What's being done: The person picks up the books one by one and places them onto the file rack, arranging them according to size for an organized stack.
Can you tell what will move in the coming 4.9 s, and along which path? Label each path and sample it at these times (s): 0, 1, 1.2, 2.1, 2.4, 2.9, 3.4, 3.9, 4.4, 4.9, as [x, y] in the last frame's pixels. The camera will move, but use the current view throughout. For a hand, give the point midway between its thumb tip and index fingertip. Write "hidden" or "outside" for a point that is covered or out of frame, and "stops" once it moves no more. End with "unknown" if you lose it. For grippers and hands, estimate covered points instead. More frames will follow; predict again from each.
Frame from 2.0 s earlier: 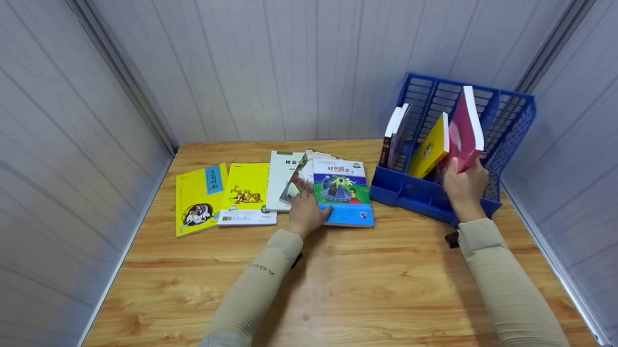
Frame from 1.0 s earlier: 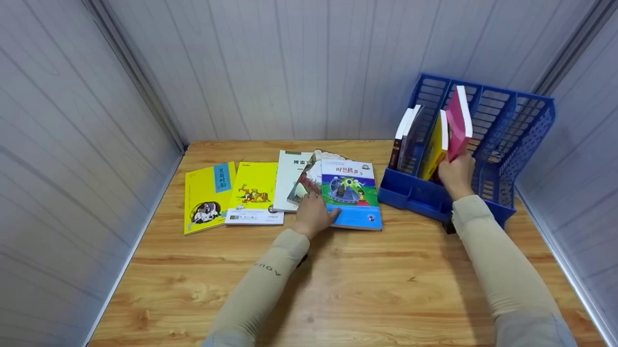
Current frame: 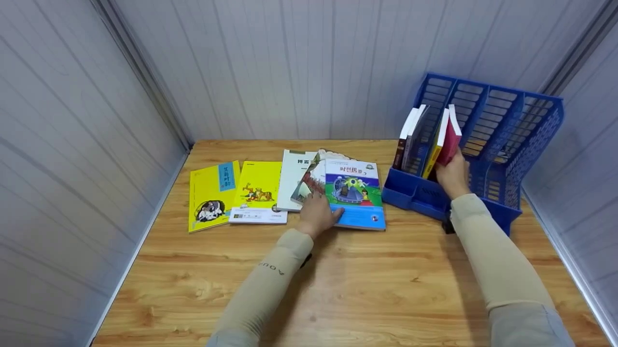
pink book: [452, 138] [447, 143] [447, 145] [482, 144] stops
blue illustrated book with white back: [354, 194] [354, 194] [354, 194] [355, 193] [355, 192] [356, 190] [358, 187] [360, 181] [365, 170] [374, 168]
yellow book with small round picture: [437, 145] [437, 146] [438, 146] [455, 155] stops
left hand: [329, 202] [328, 203] [328, 209] [335, 211] [336, 206] [338, 198] [341, 194] [342, 189] [344, 184] [349, 189]
right hand: [439, 151] [437, 161] [438, 165] [427, 177] [423, 180] [416, 183] [407, 185] [399, 184] [398, 176] [392, 175]

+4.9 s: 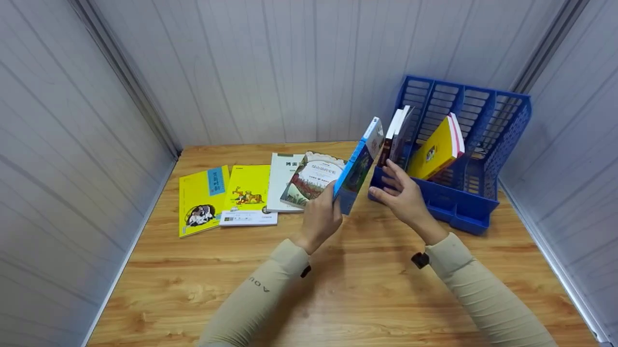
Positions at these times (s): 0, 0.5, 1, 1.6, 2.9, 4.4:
blue illustrated book with white back: [359, 166] [365, 162] [375, 170] [378, 179] [454, 148] [503, 149]
left hand: [336, 187] [335, 191] [339, 195] [344, 200] [356, 191] [389, 193]
right hand: [376, 172] [373, 167] [377, 165] [389, 170] [469, 156] [498, 156]

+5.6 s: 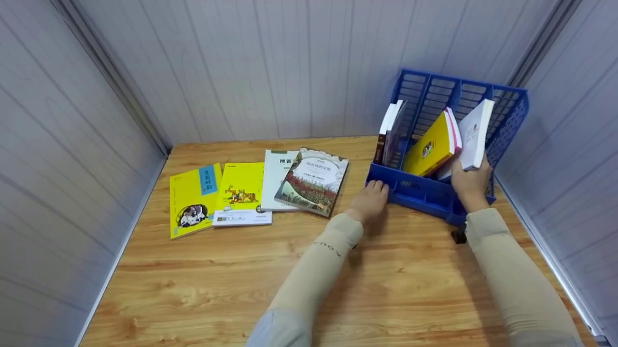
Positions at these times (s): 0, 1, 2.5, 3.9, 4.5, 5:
blue illustrated book with white back: [472, 138] [464, 132] [459, 128] [472, 136] stops
left hand: [382, 190] [382, 191] [384, 197] [322, 181] [296, 183] [294, 186]
right hand: [463, 148] [454, 139] [442, 149] [437, 163] [426, 180] [425, 178]

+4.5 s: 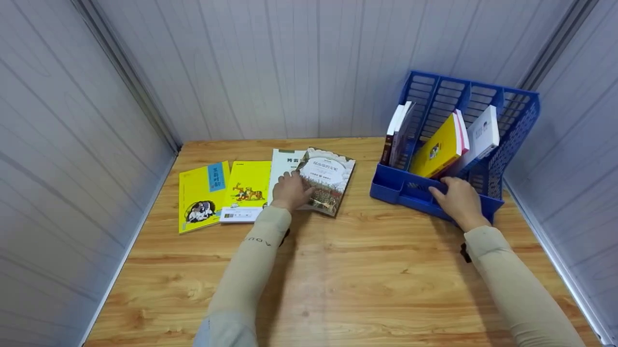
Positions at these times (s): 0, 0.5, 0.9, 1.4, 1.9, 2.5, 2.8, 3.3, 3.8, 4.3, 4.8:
book with floral landscape cover and white back: [320, 181] [320, 181] [320, 181] [321, 181] [327, 184] [329, 185] [330, 182] [333, 180] [330, 163] [330, 159] [352, 155]
left hand: [303, 182] [301, 185] [303, 188] [304, 188] [310, 191] [309, 188] [305, 183] [316, 185] [318, 179] [315, 175] [328, 178]
right hand: [433, 182] [432, 180] [432, 180] [432, 182] [432, 181] [432, 181] [432, 181] [432, 181] [432, 181] [433, 178] [414, 167]

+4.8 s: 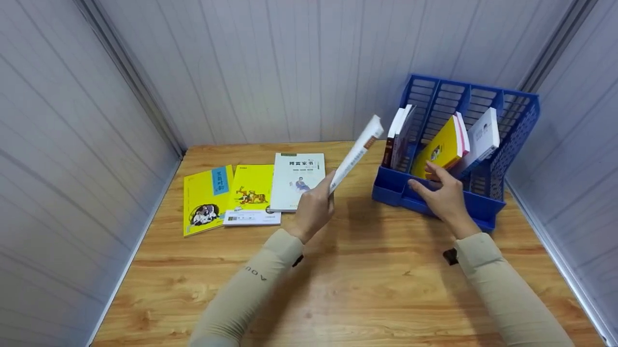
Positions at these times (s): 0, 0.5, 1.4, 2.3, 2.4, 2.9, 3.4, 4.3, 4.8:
book with floral landscape cover and white back: [353, 157] [381, 165] [387, 173] [456, 141] [466, 140] [506, 129] [518, 131] [492, 150] [484, 148]
left hand: [330, 180] [345, 188] [354, 191] [301, 177] [298, 177] [280, 180] [276, 196] [281, 201] [284, 203]
right hand: [415, 169] [397, 172] [401, 179] [466, 152] [467, 154] [489, 151] [501, 149] [481, 163] [476, 158]

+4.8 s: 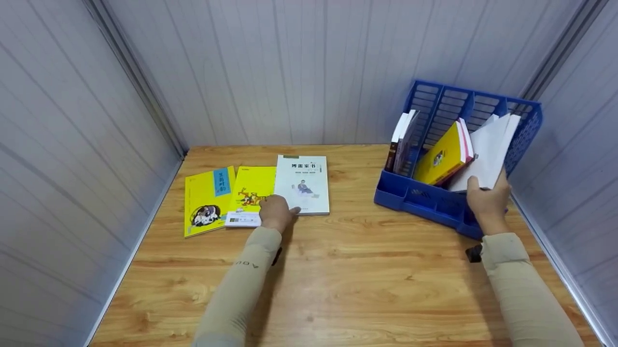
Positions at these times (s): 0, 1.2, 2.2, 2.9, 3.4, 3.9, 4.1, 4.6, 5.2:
white book with seated figure on cover: [301, 184] [301, 184] [301, 184] [303, 184] [304, 184] [308, 181] [310, 180] [313, 179] [316, 175]
left hand: [286, 206] [286, 205] [287, 204] [289, 203] [289, 201] [283, 192] [287, 191] [290, 190] [299, 185]
right hand: [480, 164] [473, 157] [480, 158] [480, 157] [451, 159] [424, 167] [415, 171] [393, 179] [386, 177]

